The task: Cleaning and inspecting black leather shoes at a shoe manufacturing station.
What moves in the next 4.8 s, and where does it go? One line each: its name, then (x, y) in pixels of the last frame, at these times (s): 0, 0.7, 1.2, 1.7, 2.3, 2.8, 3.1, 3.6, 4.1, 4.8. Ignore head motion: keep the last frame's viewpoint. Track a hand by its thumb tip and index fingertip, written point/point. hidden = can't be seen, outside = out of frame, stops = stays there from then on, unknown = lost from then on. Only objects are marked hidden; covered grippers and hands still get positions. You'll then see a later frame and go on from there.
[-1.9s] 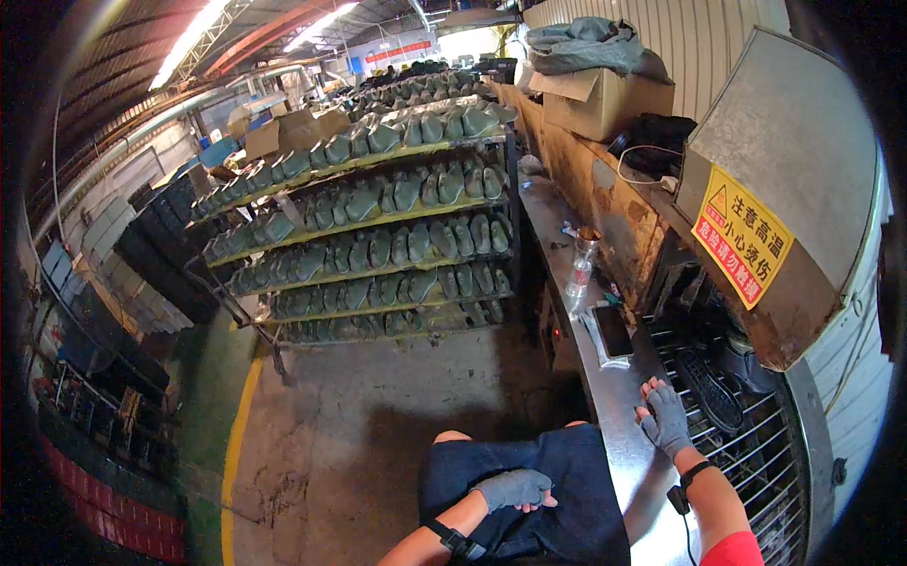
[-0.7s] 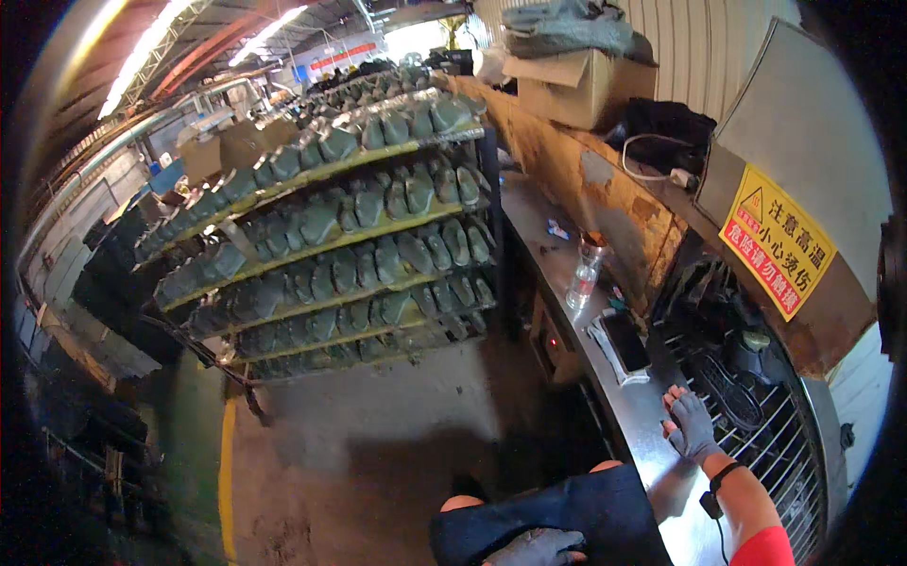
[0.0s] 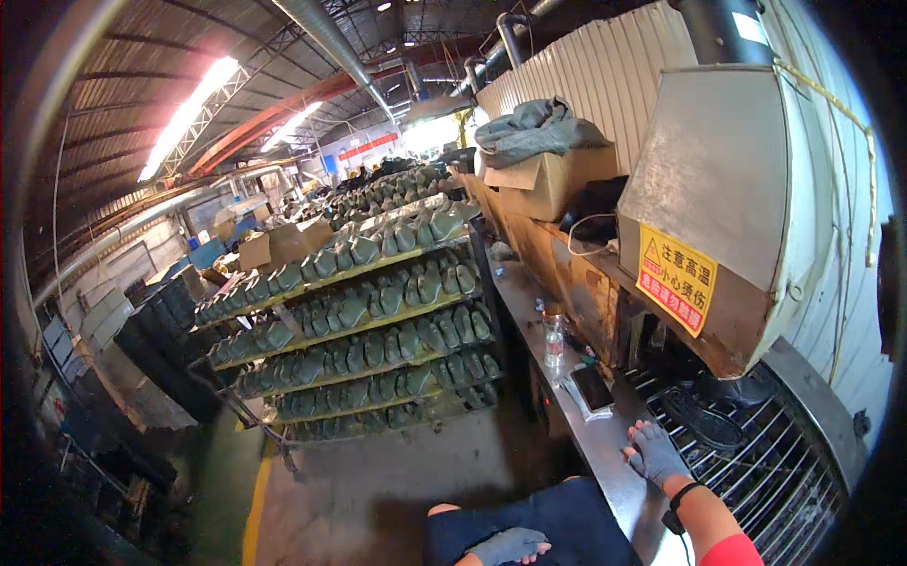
black rubber sole: (704, 420) (704, 420) (714, 437) (598, 549) (585, 538) (571, 516) (572, 533) (583, 476) (572, 532) (550, 475)
black leather shoe upper on a last: (734, 388) (734, 388) (734, 388) (734, 388) (735, 433) (741, 431) (716, 480) (587, 540) (637, 517) (583, 540)
left hand: (540, 549)/(548, 543) (555, 557)/(549, 549) (549, 543)/(553, 545) (584, 549)/(579, 540) (576, 544)/(578, 534) (548, 524)/(556, 514) (555, 535)/(547, 519) (528, 493)/(571, 464) (561, 485)/(559, 467) (522, 467)/(563, 452)
right hand: (627, 452)/(634, 430) (645, 442)/(659, 410) (702, 458)/(720, 437) (670, 457)/(667, 407) (741, 452)/(732, 443) (742, 450)/(749, 435) (731, 475)/(723, 475) (641, 531)/(614, 533) (657, 503)/(635, 523) (608, 518)/(576, 536)

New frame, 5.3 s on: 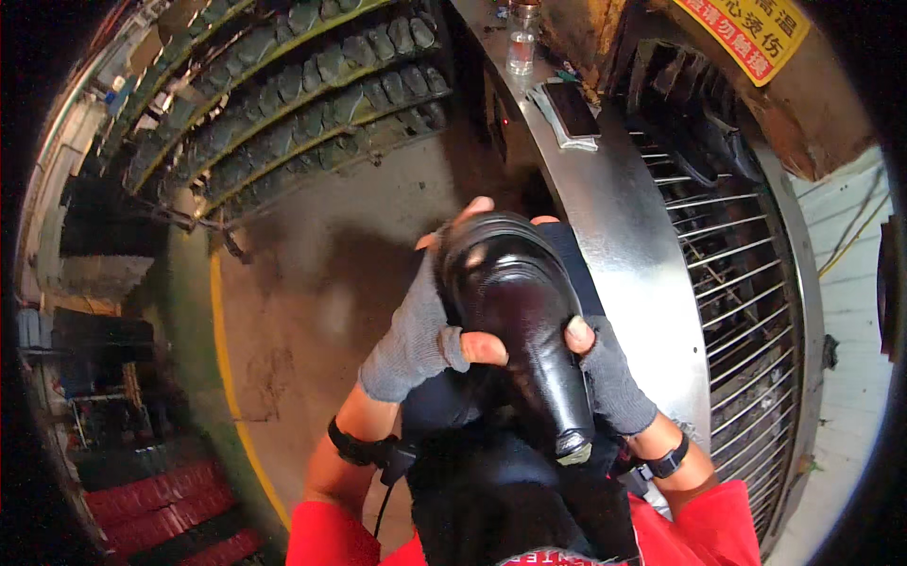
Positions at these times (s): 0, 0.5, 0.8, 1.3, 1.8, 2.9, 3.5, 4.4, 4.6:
black rubber sole: (489, 226) (486, 294) (529, 268) (561, 287) (558, 301) (535, 325) (538, 293) (560, 354) (474, 303)
black leather shoe upper on a last: (527, 325) (499, 378) (534, 371) (695, 483) (607, 365) (517, 325) (524, 227) (548, 258) (579, 292)
left hand: (516, 359)/(487, 206) (417, 359)/(450, 240) (455, 331)/(478, 250) (592, 367)/(551, 237) (593, 356)/(520, 257) (523, 283)/(507, 233) (534, 320)/(512, 274) (533, 409)/(515, 237) (586, 530)/(701, 422)
right hand: (573, 317)/(539, 342) (533, 363)/(534, 322) (582, 358)/(572, 309) (632, 361)/(605, 220) (672, 378)/(627, 339) (540, 254)/(537, 232) (561, 310)/(564, 280) (610, 306)/(574, 286) (708, 309)/(620, 301)

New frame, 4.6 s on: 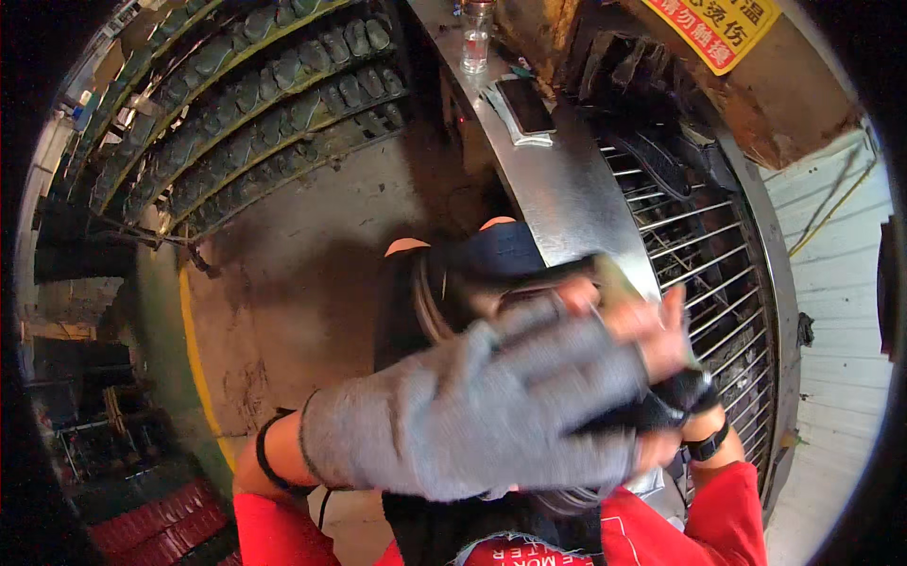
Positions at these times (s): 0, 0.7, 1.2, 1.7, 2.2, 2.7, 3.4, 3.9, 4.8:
black rubber sole: (429, 304) (502, 368) (710, 363) hidden hidden hidden hidden hidden hidden
black leather shoe upper on a last: (517, 290) (543, 357) (731, 360) (739, 410) stops
black rubber sole: (655, 163) (655, 163) (655, 163) (655, 163) (685, 246) (509, 313) (501, 303) (512, 309) (490, 305)
black leather shoe upper on a last: (707, 156) (707, 156) (707, 156) (707, 156) (707, 156) (707, 156) (703, 219) (711, 239) (557, 321)
left hand: (554, 517)/(657, 408) (515, 250)/(508, 225) (500, 290)/(507, 271) (503, 285)/(506, 272) (537, 311)/(541, 276) (503, 319)/(514, 320) (495, 311)/(505, 316) (501, 311)/(502, 299) (462, 212)/(515, 198)
right hand: (665, 296)/(578, 294) (579, 328)/(537, 330) (740, 376)/(738, 358) (662, 229)/(672, 208) (660, 310)/(655, 286) (632, 194)/(638, 153) (708, 246)/(708, 226) (711, 264)/(713, 254) (595, 313)/(549, 317)

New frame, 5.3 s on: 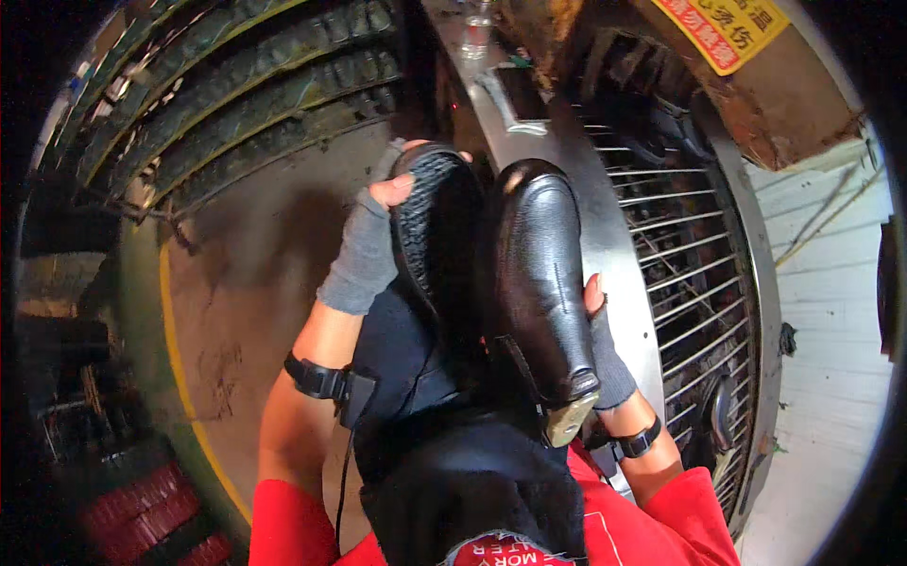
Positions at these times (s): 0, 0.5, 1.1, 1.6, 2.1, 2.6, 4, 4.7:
black rubber sole: (437, 241) (435, 202) (414, 223) (430, 264) (507, 283) (456, 279) (459, 304) (483, 343)
black leather shoe upper on a last: (541, 290) (465, 313) (423, 326) (462, 378) (661, 411) (462, 369) hidden (453, 230)
left hand: (398, 162)/(437, 148) (394, 174)/(469, 166) (375, 348)/(366, 192) (369, 335)/(436, 245) (545, 347)/(513, 221) (521, 313)/(426, 206) (452, 251)/(437, 206) (455, 351)/(453, 295)
right hand: (593, 269)/(525, 285) (544, 297)/(483, 309) (470, 323)/(460, 355) (499, 357)/(481, 298) (542, 312)/(526, 245) (574, 367)/(555, 307) (476, 229)/(469, 236) (506, 349)/(507, 308)

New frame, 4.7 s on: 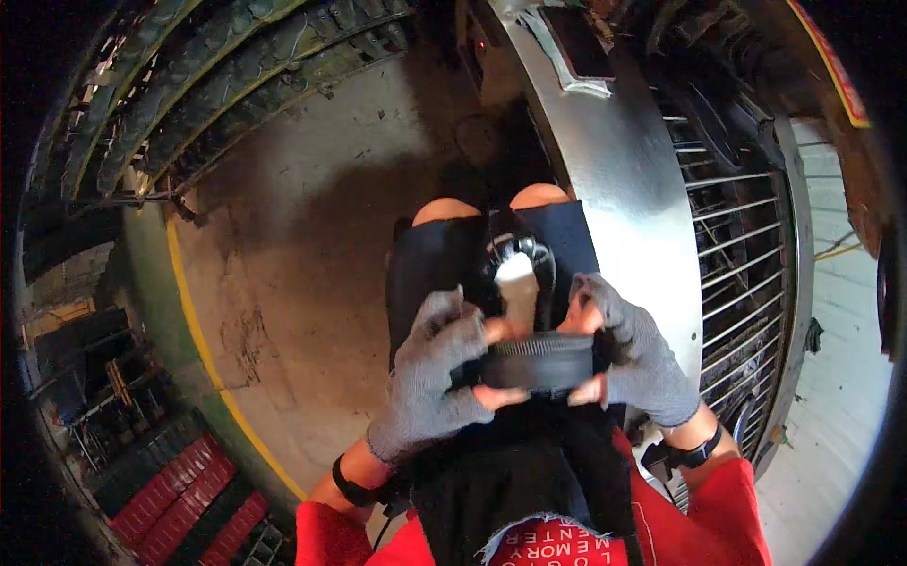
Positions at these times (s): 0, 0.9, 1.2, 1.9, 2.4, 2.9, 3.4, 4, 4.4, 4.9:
black rubber sole: (536, 364) (515, 339) (619, 491) hidden hidden hidden hidden hidden hidden hidden
black leather shoe upper on a last: (519, 276) (510, 247) (699, 451) (754, 370) (747, 405) stops
black rubber sole: (709, 127) (709, 127) (709, 127) (709, 127) (709, 127) (777, 463) (529, 298) (533, 294) (534, 292) (531, 318)
black leather shoe upper on a last: (754, 127) (754, 127) (754, 127) (754, 127) (754, 127) (754, 127) (754, 127) (754, 197) (753, 228) (709, 286)
left hand: (510, 392)/(509, 332) (513, 382)/(490, 231) (660, 464)/(712, 412) (524, 331)/(517, 317) (528, 322)/(513, 308) (597, 367)/(607, 289) (496, 298)/(503, 291) (511, 295)/(509, 286) (516, 287)/(512, 276) (503, 292)/(480, 237)
right hand: (568, 401)/(571, 349) (565, 360)/(526, 250) (689, 348)/(664, 294) (732, 359)/(757, 338) (690, 197)/(702, 188) (795, 379)/(736, 294) (697, 149)/(723, 103) (747, 233)/(737, 217) (751, 238)/(774, 229) (726, 312)/(709, 288)

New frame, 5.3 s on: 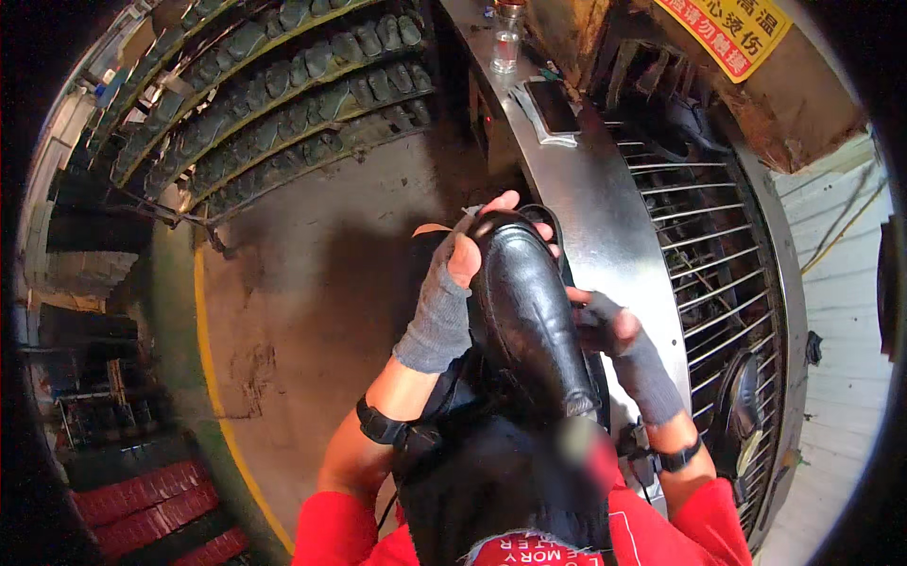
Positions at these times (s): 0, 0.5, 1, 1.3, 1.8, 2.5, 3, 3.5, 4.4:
black rubber sole: (546, 219) (500, 301) (453, 212) (462, 214) (447, 232) (479, 263) (531, 279) (506, 293) (495, 305)
black leather shoe upper on a last: (527, 311) (610, 287) (495, 313) (490, 310) (462, 323) (473, 356) (581, 394) (542, 335) (491, 263)
left hand: (452, 217)/(513, 187) (492, 219)/(478, 204) (414, 186)/(478, 170) (422, 193)/(489, 180) (444, 355)/(410, 207) (407, 339)/(436, 245) (573, 341)/(534, 226) (553, 345)/(471, 244) (437, 338)/(464, 296)
right hand: (592, 337)/(566, 306) (632, 286)/(593, 292) (567, 293)/(515, 310) (562, 292)/(507, 314) (510, 327)/(497, 355) (539, 354)/(515, 303) (589, 334)/(577, 229) (622, 350)/(590, 315) (534, 263)/(531, 230)

